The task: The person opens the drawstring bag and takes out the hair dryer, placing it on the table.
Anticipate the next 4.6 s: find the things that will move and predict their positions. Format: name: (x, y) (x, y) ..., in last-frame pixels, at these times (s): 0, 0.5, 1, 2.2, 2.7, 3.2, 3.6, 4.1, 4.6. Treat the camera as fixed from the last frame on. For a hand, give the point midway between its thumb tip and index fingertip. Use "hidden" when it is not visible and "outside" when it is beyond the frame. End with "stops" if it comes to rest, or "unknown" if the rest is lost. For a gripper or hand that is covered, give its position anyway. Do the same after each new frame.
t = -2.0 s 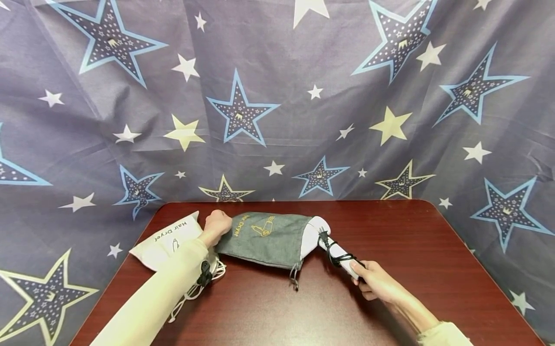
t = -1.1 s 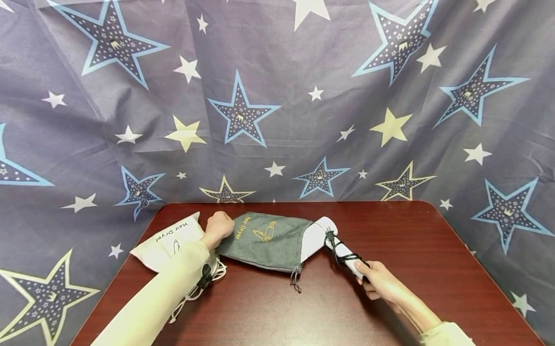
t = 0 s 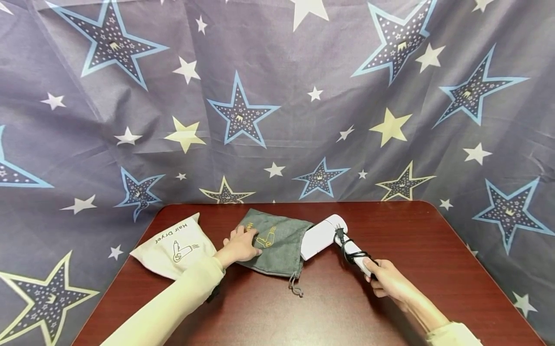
white hair dryer with black cord: (338, 235) (343, 232) (349, 228) (361, 219) (364, 218) (368, 215) (372, 215) (376, 214) (381, 214)
gray drawstring bag: (274, 243) (273, 244) (274, 243) (279, 244) (283, 246) (290, 246) (297, 246) (304, 246) (311, 247)
left hand: (253, 241) (253, 243) (254, 244) (259, 244) (263, 246) (269, 245) (276, 246) (283, 246) (289, 246)
right hand: (355, 263) (359, 261) (364, 257) (375, 250) (375, 247) (377, 244) (380, 243) (382, 241) (385, 241)

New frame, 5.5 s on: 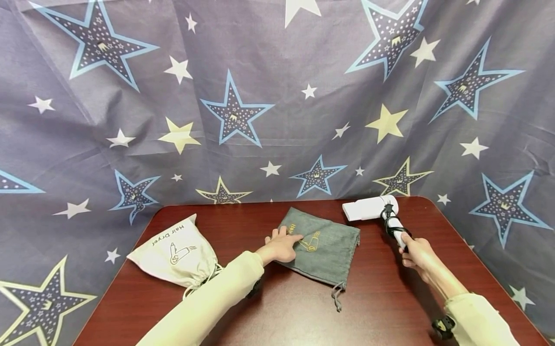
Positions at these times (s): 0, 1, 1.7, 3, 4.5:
gray drawstring bag: (318, 246) (333, 246) (339, 247) stops
left hand: (290, 243) (303, 246) (312, 251) (317, 252) (317, 249)
right hand: (392, 238) (397, 240) (398, 245) (396, 250) (399, 242)

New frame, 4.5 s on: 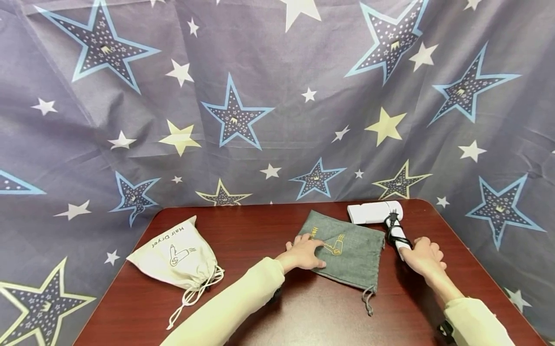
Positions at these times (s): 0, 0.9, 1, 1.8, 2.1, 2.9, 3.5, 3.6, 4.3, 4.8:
left hand: (317, 251) (290, 265) (284, 268) (243, 278) (215, 275) (184, 271) (183, 278) (185, 279) (186, 278) (190, 277)
right hand: (398, 244) (347, 241) (344, 243) (342, 246) (342, 248) (342, 247) (342, 248) (342, 248) (341, 251) (341, 253)

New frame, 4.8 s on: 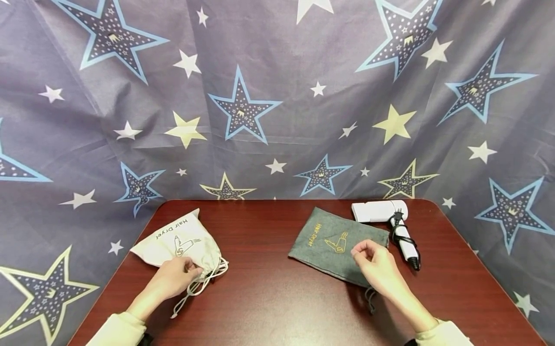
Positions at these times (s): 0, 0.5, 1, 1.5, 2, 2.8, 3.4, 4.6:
cream drawstring bag: (178, 245) (179, 244) (181, 244) (185, 243) (190, 242) (198, 242) (204, 241) (218, 238)
left hand: (193, 271) (194, 270) (196, 269) (201, 268) (205, 267) (215, 268) (220, 268) (231, 267)
right hand: (346, 251) (346, 252) (344, 252) (345, 252) (343, 253) (342, 254) (340, 253) (334, 254)

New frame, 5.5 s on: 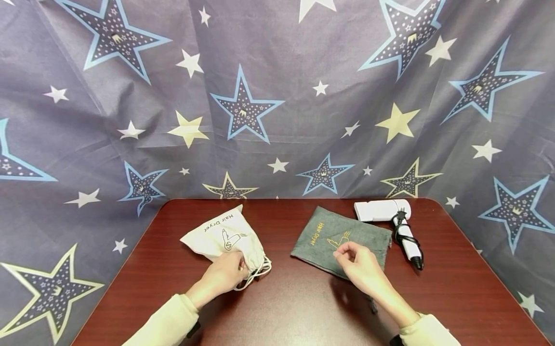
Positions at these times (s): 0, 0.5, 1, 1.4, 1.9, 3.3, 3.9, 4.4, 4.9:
left hand: (238, 268) (238, 272) (239, 278) (237, 284) (226, 300) (240, 274) stops
right hand: (327, 253) (309, 254) (295, 252) (280, 254) (278, 255) (258, 267) stops

